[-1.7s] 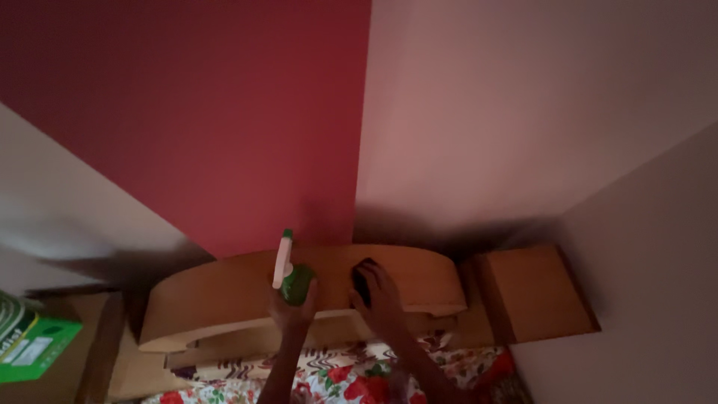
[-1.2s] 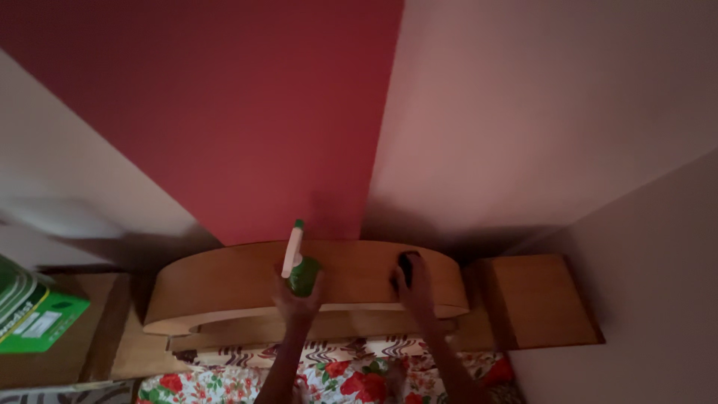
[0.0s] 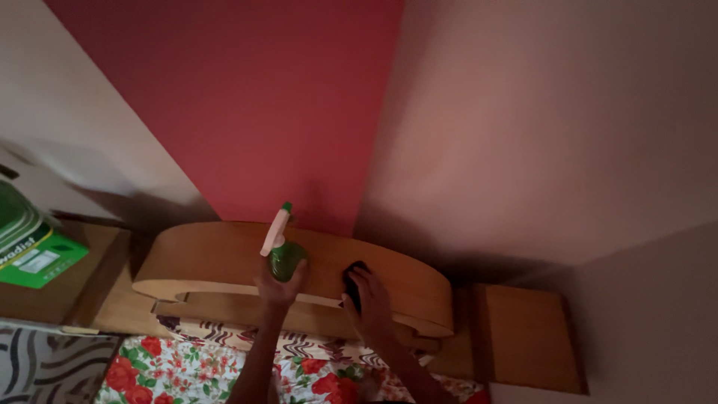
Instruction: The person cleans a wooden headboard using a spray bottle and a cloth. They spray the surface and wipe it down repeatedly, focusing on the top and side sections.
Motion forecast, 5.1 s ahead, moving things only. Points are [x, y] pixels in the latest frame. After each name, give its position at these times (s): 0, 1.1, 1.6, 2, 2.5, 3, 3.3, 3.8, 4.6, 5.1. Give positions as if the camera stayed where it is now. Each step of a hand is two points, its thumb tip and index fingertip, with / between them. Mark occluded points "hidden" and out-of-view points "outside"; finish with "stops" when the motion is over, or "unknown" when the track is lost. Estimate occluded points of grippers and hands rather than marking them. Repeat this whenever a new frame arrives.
small black cloth: [353, 285] [349, 280] [391, 283] [334, 274] [381, 276] [333, 261] [379, 264] [339, 270] [341, 273] [384, 269]
right hand: [345, 295]/[354, 273] [342, 290]/[351, 269] [388, 279]/[394, 268] [331, 279]/[338, 264] [379, 277]/[389, 264] [328, 267]/[337, 251] [377, 261]/[385, 249] [334, 280]/[342, 264] [336, 285]/[344, 271] [383, 268]/[390, 257]

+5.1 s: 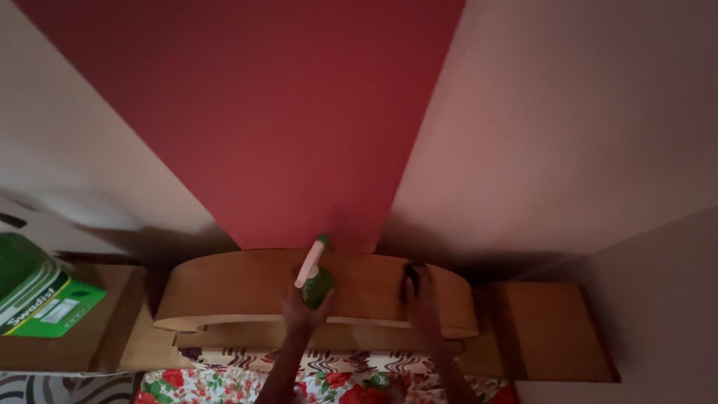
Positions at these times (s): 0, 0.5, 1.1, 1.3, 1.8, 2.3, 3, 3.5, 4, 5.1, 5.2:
small black cloth: [411, 281] [369, 286] [407, 289] [375, 296] [400, 273] [365, 293] [397, 300] [386, 270] [373, 305] [376, 276] [393, 273]
right hand: [410, 280]/[415, 267] [367, 295]/[371, 277] [403, 288]/[408, 273] [372, 308]/[376, 290] [397, 272]/[404, 259] [361, 302]/[365, 284] [393, 303]/[401, 288] [383, 274]/[389, 256] [369, 319]/[373, 297] [367, 284]/[375, 265] [387, 276]/[395, 261]

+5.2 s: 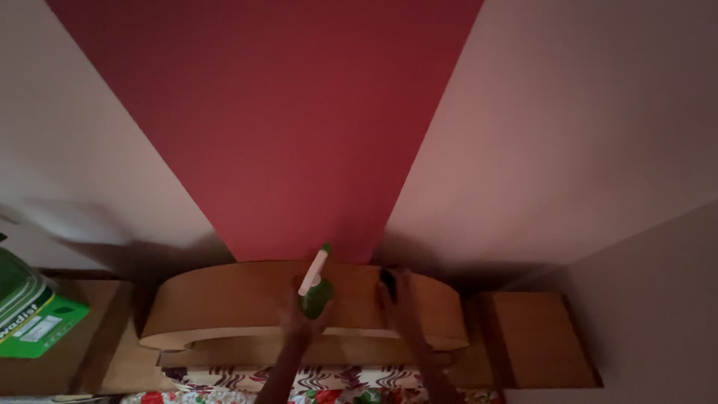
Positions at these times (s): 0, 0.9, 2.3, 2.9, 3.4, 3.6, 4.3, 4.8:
green spray bottle with white nozzle: [315, 292] [317, 291] [313, 292] [307, 285] [298, 286] [299, 287] [308, 289] [312, 287]
small black cloth: [388, 283] [366, 289] [369, 303] [418, 298] [392, 290] [410, 291] [415, 311] [400, 298]
right hand: [382, 286]/[390, 271] [362, 291]/[369, 276] [365, 314]/[372, 297] [415, 296]/[423, 286] [388, 293]/[393, 278] [406, 290]/[413, 278] [409, 316]/[415, 296] [399, 311]/[399, 288]

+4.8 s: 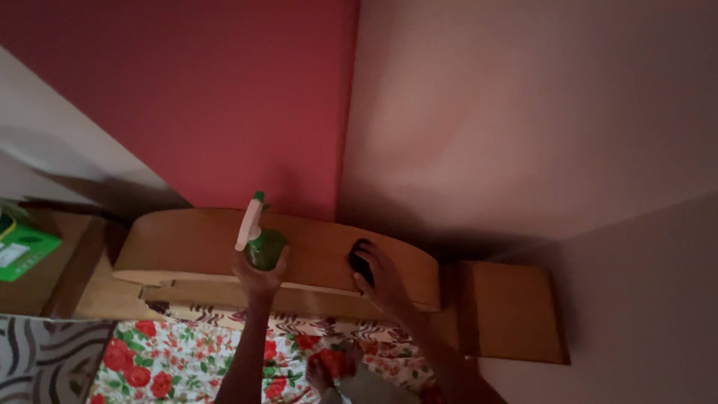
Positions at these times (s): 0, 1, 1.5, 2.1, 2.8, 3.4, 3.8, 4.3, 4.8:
green spray bottle with white nozzle: [260, 242] [317, 271] [371, 265] [374, 261] [357, 259] [355, 262] [407, 320] [412, 325] [409, 332]
small black cloth: [361, 261] [373, 263] [388, 258] [397, 268] [391, 266] [391, 276] [406, 268] [384, 259] [381, 281]
left hand: [286, 248]/[256, 234] [343, 274]/[303, 269] [379, 265]/[352, 256] [384, 257]/[358, 258] [369, 248]/[348, 258] [364, 252]/[345, 259] [412, 304]/[395, 316] [418, 311]/[399, 321] [415, 318]/[392, 331]
right hand: [357, 274]/[361, 251] [377, 280]/[369, 262] [381, 271]/[375, 249] [385, 279]/[377, 258] [394, 276]/[386, 263] [402, 284]/[386, 273] [411, 278]/[401, 265] [389, 267]/[378, 256] [391, 290]/[379, 279]

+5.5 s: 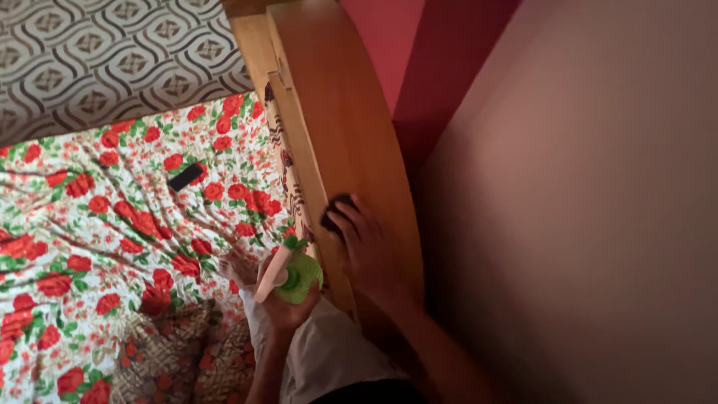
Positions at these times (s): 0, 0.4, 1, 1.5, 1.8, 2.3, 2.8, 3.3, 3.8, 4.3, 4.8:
green spray bottle with white nozzle: [292, 276] [293, 281] [307, 275] [310, 278] [311, 273] [307, 275] [299, 269] [303, 245] [293, 244] [291, 243] [299, 245]
small black cloth: [335, 215] [377, 196] [355, 188] [357, 243] [345, 196] [352, 245] [373, 192] [333, 181] [369, 208] [373, 166] [332, 202]
left hand: [315, 281]/[284, 252] [315, 286]/[285, 258] [326, 281]/[304, 252] [331, 281]/[307, 254] [329, 279]/[305, 251] [326, 279]/[300, 252] [321, 273]/[297, 248] [326, 253]/[301, 234] [317, 248]/[291, 227] stops
right hand: [333, 234]/[333, 213] [371, 211]/[376, 191] [353, 204]/[354, 185] [351, 258]/[355, 238] [343, 216]/[343, 196] [346, 262]/[351, 239] [366, 201]/[372, 180] [330, 197]/[330, 175] [364, 223]/[373, 200] [368, 178]/[373, 157] [335, 225]/[331, 199]

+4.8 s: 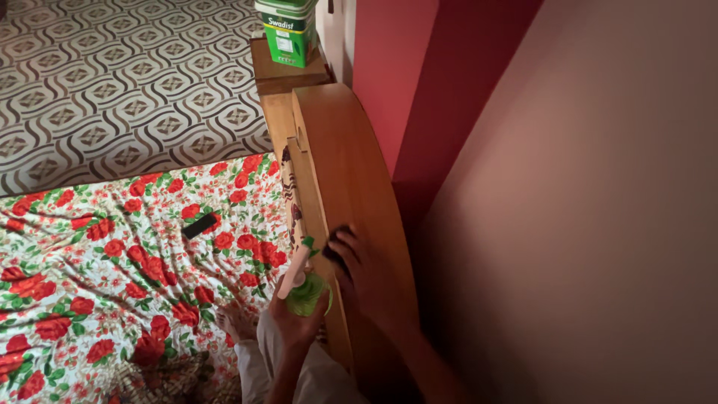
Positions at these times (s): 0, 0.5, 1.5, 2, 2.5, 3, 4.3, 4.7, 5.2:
small black cloth: [337, 247] [378, 253] [364, 271] [363, 205] [360, 269] [366, 218] [341, 244] [373, 225] [334, 237]
right hand: [338, 269]/[336, 245] [372, 265]/[379, 247] [360, 289]/[363, 266] [359, 211]/[363, 197] [354, 282]/[359, 263] [360, 226]/[365, 209] [338, 256]/[341, 237] [364, 228]/[369, 213] [332, 250]/[332, 229]

